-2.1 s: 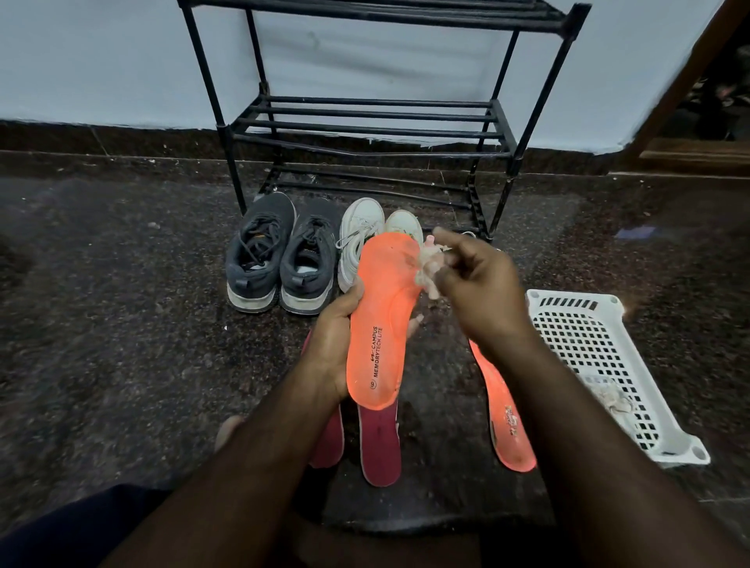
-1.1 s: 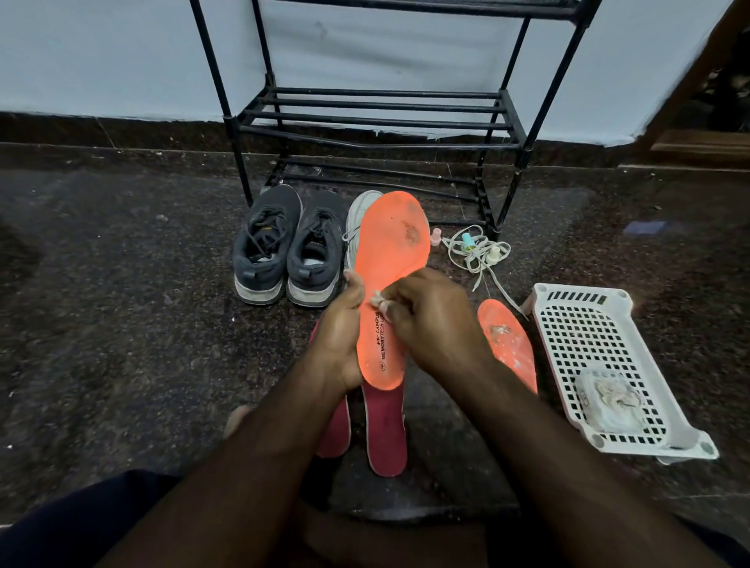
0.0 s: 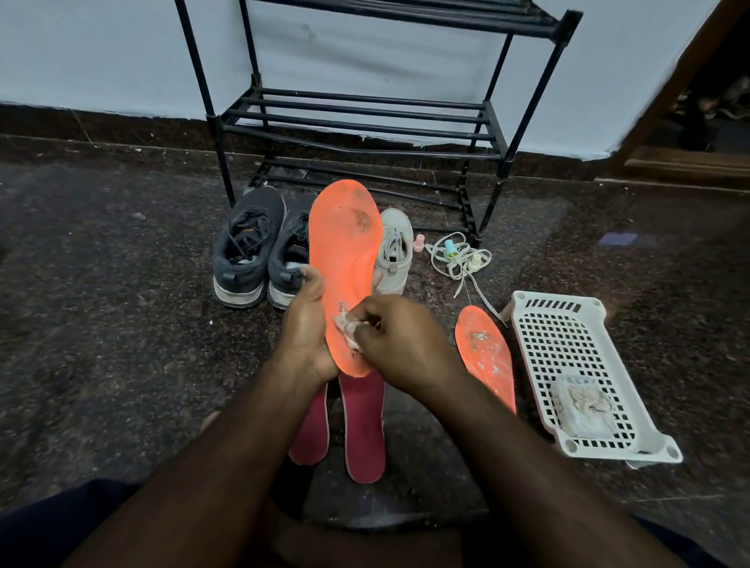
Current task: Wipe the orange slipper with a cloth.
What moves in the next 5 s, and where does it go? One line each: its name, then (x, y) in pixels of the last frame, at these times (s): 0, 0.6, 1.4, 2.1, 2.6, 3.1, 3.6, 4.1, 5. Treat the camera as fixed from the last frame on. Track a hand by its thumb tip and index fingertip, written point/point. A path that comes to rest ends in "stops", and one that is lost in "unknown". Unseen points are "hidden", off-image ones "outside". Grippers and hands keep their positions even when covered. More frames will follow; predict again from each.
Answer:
orange insole with dark stain: (346, 275) (357, 261) (345, 259) (354, 262) (346, 257) (359, 261) (356, 262) (346, 262) (345, 264)
small crumpled white cloth: (347, 328) (359, 304) (348, 334) (348, 319) (434, 249) (369, 290) (357, 326) (349, 342) (380, 286)
left hand: (312, 259)/(379, 273) (333, 269)/(383, 278) (324, 266)/(369, 274) (334, 270)/(385, 288) (325, 259)/(367, 262) (337, 270)/(382, 275) (331, 272)/(379, 286) (321, 268)/(366, 278) (332, 268)/(367, 269)
right hand: (352, 322)/(346, 323) (364, 306)/(365, 298) (348, 324)/(341, 323) (353, 320)/(344, 308) (434, 254)/(430, 222) (376, 296)/(373, 275) (361, 326)/(356, 322) (353, 343)/(343, 338) (381, 294)/(376, 274)

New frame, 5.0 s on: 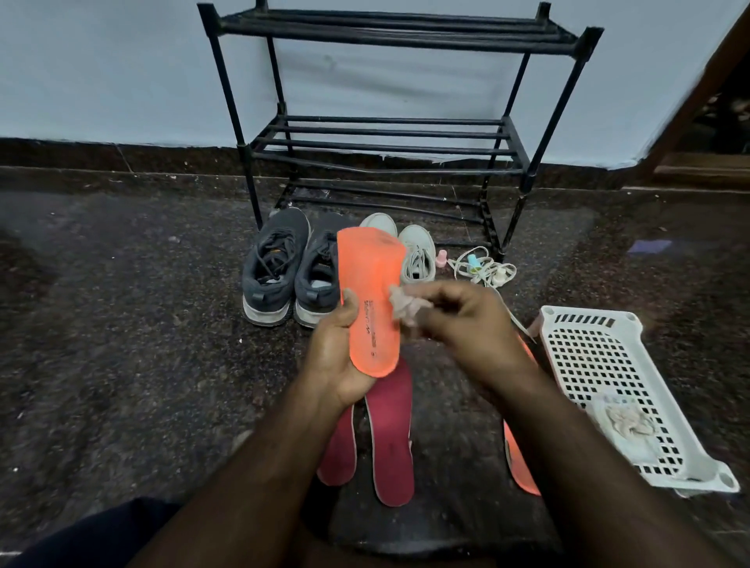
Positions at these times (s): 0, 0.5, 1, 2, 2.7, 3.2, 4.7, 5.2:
orange insole with dark stain: (370, 283) (397, 351) (385, 349) (406, 367) (406, 369) (410, 376) (402, 385) (399, 379)
small crumpled white cloth: (407, 306) (423, 314) (445, 289) (436, 300) (466, 279) (409, 307) (408, 310) (387, 331)
left hand: (358, 288)/(392, 287) (401, 325)/(408, 306) (383, 305)/(393, 295) (407, 319)/(422, 313) (408, 318)/(426, 314) (416, 334)/(437, 323) (377, 291)/(435, 311) (366, 289)/(423, 322)
right hand: (407, 314)/(402, 294) (422, 324)/(422, 302) (444, 292)/(444, 274) (433, 297)/(434, 282) (464, 277)/(464, 261) (414, 308)/(405, 297) (413, 312)/(405, 299) (390, 326)/(383, 316)

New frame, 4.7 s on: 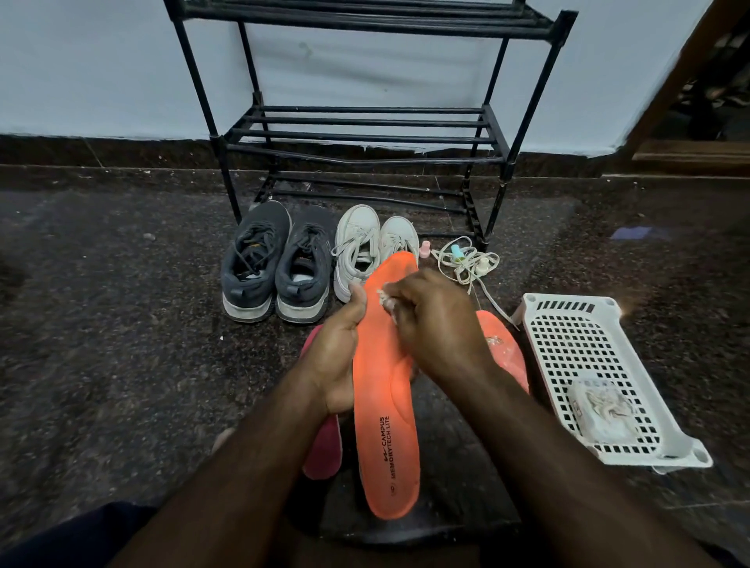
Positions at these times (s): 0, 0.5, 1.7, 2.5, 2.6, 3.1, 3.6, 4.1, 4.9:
orange insole with dark stain: (383, 377) (379, 370) (376, 343) (360, 339) (365, 338) (364, 340) (371, 311) (373, 328) (369, 326)
small crumpled white cloth: (388, 301) (366, 322) (409, 289) (366, 338) (380, 312) (382, 318) (368, 326) (369, 328) (361, 350)
left hand: (356, 283)/(415, 301) (345, 281)/(402, 312) (354, 279)/(405, 290) (335, 280)/(391, 295) (343, 282)/(391, 296) (351, 277)/(393, 288) (351, 287)/(402, 304) (357, 286)/(404, 307) (337, 286)/(396, 310)
right hand: (393, 303)/(384, 290) (369, 318)/(362, 307) (412, 279)/(412, 272) (369, 331)/(361, 325) (387, 311)/(379, 303) (379, 308)/(379, 300) (370, 322)/(362, 312) (374, 318)/(367, 308) (360, 335)/(351, 332)

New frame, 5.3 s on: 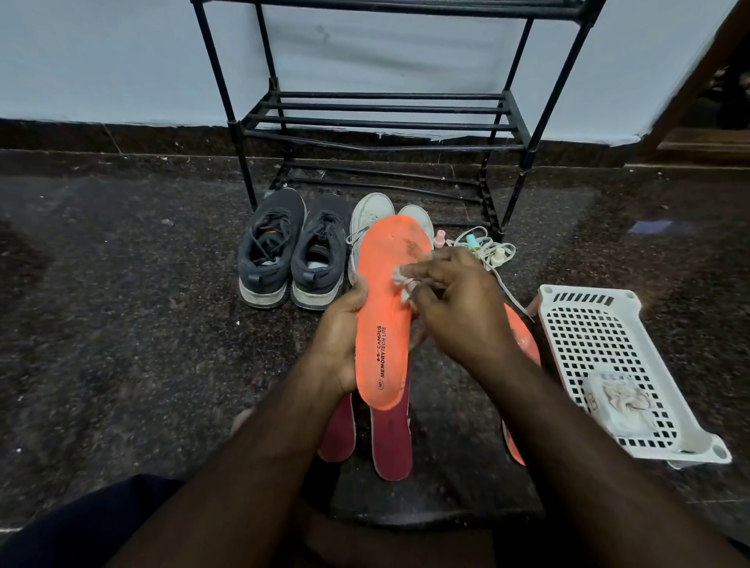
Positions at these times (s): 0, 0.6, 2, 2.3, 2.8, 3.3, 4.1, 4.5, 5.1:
orange insole with dark stain: (384, 309) (377, 300) (446, 395) (448, 399) (453, 393) (457, 387) (455, 401) stops
orange insole with white flecks: (527, 349) (527, 349) (527, 349) (527, 349) (527, 349) (527, 349) (527, 349) (641, 382) (607, 367)
small crumpled white cloth: (405, 282) (372, 349) (523, 319) (518, 329) (423, 340) (471, 320) (557, 308) (557, 308) (525, 315)
left hand: (366, 273)/(416, 286) (348, 270)/(412, 287) (428, 374)/(426, 355) (423, 394)/(416, 362) (428, 403)/(435, 391) (423, 408)/(427, 406) (502, 375)/(494, 376) (509, 377)/(502, 377) (464, 361)/(474, 348)
right hand: (418, 285)/(401, 269) (375, 340)/(362, 330) (528, 324)/(516, 304) (523, 330)/(513, 313) (434, 342)/(421, 333) (472, 325)/(471, 316) (563, 316)/(564, 300) (561, 312)/(563, 299) (531, 316)/(518, 301)

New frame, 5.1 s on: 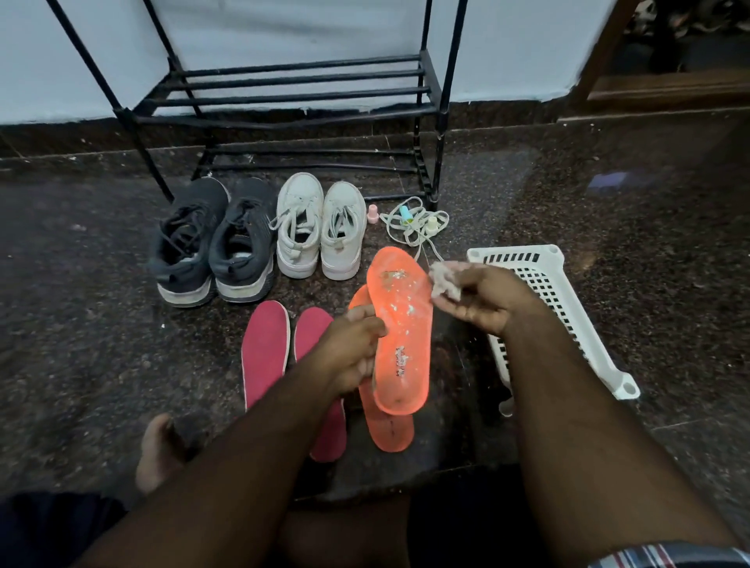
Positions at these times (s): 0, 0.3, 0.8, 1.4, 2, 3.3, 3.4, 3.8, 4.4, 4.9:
orange insole with white flecks: (402, 330) (329, 347) (264, 356) (295, 355) (290, 361) (288, 364) (289, 365) (282, 364) stops
small crumpled white cloth: (444, 281) (390, 289) (344, 313) (324, 270) (334, 277) (313, 291) (319, 284) (319, 285) (326, 282) (299, 302)
left hand: (386, 335)/(396, 320) (332, 331)/(343, 306) (257, 274)/(336, 288) (298, 291)/(346, 297) (290, 288)/(343, 294) (289, 290)/(337, 292) (293, 290)/(338, 294) (292, 288)/(336, 298) (283, 285)/(336, 293) (281, 286)/(331, 293)
right hand: (449, 281)/(438, 268) (392, 291)/(377, 277) (347, 311)/(333, 298) (333, 278)/(321, 259) (343, 275)/(331, 262) (326, 291)/(311, 282) (333, 287)/(319, 277) (330, 286)/(316, 277) (333, 279)/(324, 269) (311, 304)/(295, 296)

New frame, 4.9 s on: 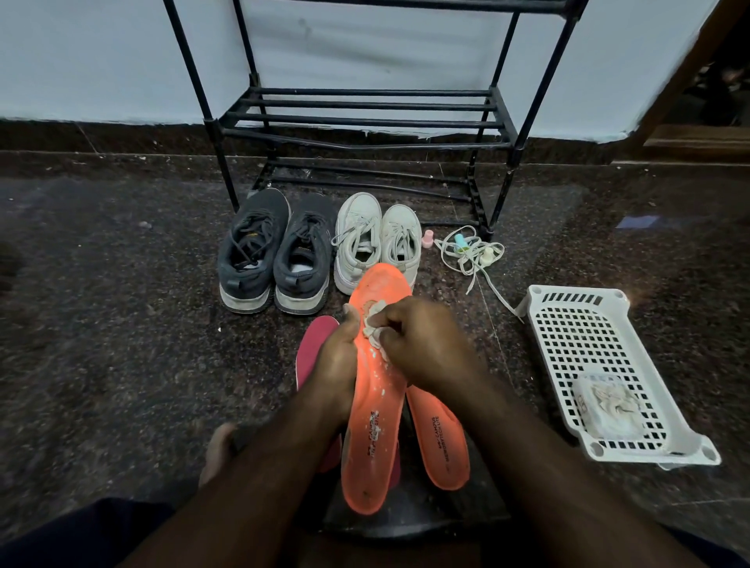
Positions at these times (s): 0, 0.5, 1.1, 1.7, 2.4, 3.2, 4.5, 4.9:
orange insole with white flecks: (376, 385) (377, 381) (388, 369) (380, 350) (375, 350) (374, 350) (353, 325) (351, 325)
small crumpled white cloth: (375, 324) (374, 319) (408, 300) (386, 317) (369, 314) (381, 319) (360, 342) (367, 350)
left hand: (354, 306)/(405, 319) (347, 303)/(402, 313) (350, 296)/(407, 309) (351, 301)/(405, 316) (390, 307)/(410, 309) (345, 298)/(404, 309) (325, 288)/(396, 308) (325, 293)/(388, 311)
right hand: (388, 328)/(370, 318) (384, 322)/(370, 308) (422, 300)/(399, 288) (403, 319)/(386, 309) (387, 316)/(377, 307) (394, 320)/(379, 307) (360, 344)/(362, 347) (367, 358)/(350, 341)

